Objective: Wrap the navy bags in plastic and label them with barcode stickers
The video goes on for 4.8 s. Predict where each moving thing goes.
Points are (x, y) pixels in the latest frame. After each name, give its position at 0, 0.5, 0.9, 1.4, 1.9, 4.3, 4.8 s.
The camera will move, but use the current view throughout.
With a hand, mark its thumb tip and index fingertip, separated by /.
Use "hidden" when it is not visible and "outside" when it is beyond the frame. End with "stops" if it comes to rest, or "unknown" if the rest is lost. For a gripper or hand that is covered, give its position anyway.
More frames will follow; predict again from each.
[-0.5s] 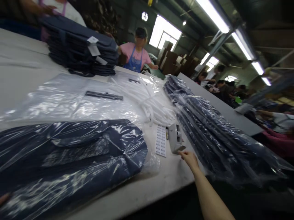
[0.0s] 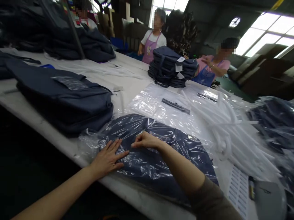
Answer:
navy bag in clear plastic wrap: (154, 156) (152, 155) (149, 156) (148, 150) outside (201, 159) (201, 159)
strip of barcode stickers: (239, 191) (239, 191) (239, 191) (239, 191) (239, 191) (245, 191) (250, 191)
left hand: (123, 163)/(129, 152) (123, 165)/(128, 152) (122, 164)/(129, 152) (123, 160)/(128, 149) (151, 154)/(151, 138) unknown
right hand: (131, 148)/(137, 149) (129, 141)/(136, 133) (144, 207)/(142, 206) (173, 170)/(172, 169) outside (239, 216)/(234, 205) outside/(247, 213)

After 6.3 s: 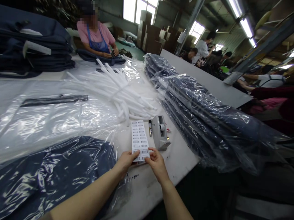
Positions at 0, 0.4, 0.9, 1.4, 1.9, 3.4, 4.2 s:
strip of barcode stickers: (140, 141) (139, 141) (140, 141) (141, 141) (140, 142) (137, 125) (138, 127)
left hand: (140, 150)/(142, 151) (140, 149)/(144, 150) (139, 146)/(142, 149) (139, 149)/(139, 149) (135, 136)/(131, 135) (126, 99)/(128, 102) (136, 135)/(137, 132)
right hand: (147, 157)/(149, 149) (145, 157)/(144, 154) (145, 152)/(149, 143) (147, 148)/(149, 147) (147, 152)/(149, 152) (140, 151)/(140, 146) (139, 103)/(142, 99)

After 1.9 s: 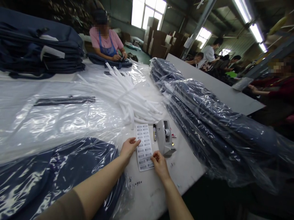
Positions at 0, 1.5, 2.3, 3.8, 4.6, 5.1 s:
strip of barcode stickers: (144, 147) (143, 130) (144, 132) (143, 158) (136, 182) (132, 189)
left hand: (140, 140)/(135, 138) (135, 104)/(136, 106) (141, 139)/(142, 136) (142, 154)/(144, 148) (137, 177)/(139, 170) (128, 167)/(128, 162)
right hand: (151, 157)/(153, 158) (144, 156)/(144, 151) (146, 107)/(149, 103) (144, 141)/(145, 138) (137, 161)/(136, 157) (132, 174)/(131, 169)

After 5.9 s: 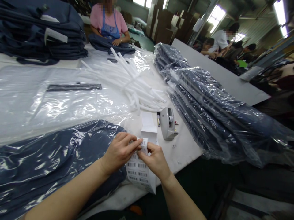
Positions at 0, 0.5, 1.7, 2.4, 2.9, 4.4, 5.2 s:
strip of barcode stickers: (141, 164) (139, 166) (136, 167) (141, 176) (155, 107) (155, 148) (152, 129)
left hand: (139, 146)/(143, 141) (133, 147)/(138, 145) (137, 156)/(138, 137) (140, 174)/(147, 152) (157, 77)/(155, 57) (156, 198)/(156, 195) (149, 197)/(151, 193)
right hand: (138, 151)/(140, 155) (137, 152)/(137, 160) (143, 155)/(139, 149) (150, 170)/(146, 167) (157, 145)/(173, 131) (158, 142)/(156, 136) (158, 126)/(156, 129)

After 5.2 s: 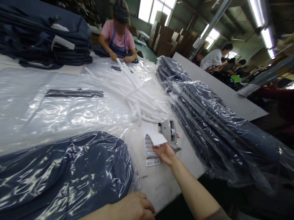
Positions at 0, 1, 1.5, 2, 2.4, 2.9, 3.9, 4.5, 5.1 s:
strip of barcode stickers: (153, 142) (151, 142) (152, 142) (146, 135) (142, 116) (147, 151) (155, 158) (155, 162) (156, 166)
left hand: outside (152, 162)/(153, 160) (155, 144)/(152, 152) (146, 112)/(141, 116) (143, 104)/(137, 109) (141, 124)/(142, 126) (148, 120)/(144, 116) (159, 210)/(156, 208) (158, 212)/(156, 204)
right hand: (160, 139)/(158, 143) (158, 157)/(160, 153) (153, 155)/(162, 146) (150, 157)/(158, 139) (152, 156)/(160, 137) (152, 160)/(149, 161) (160, 186)/(160, 177) (158, 191)/(160, 181) outside/(165, 211)

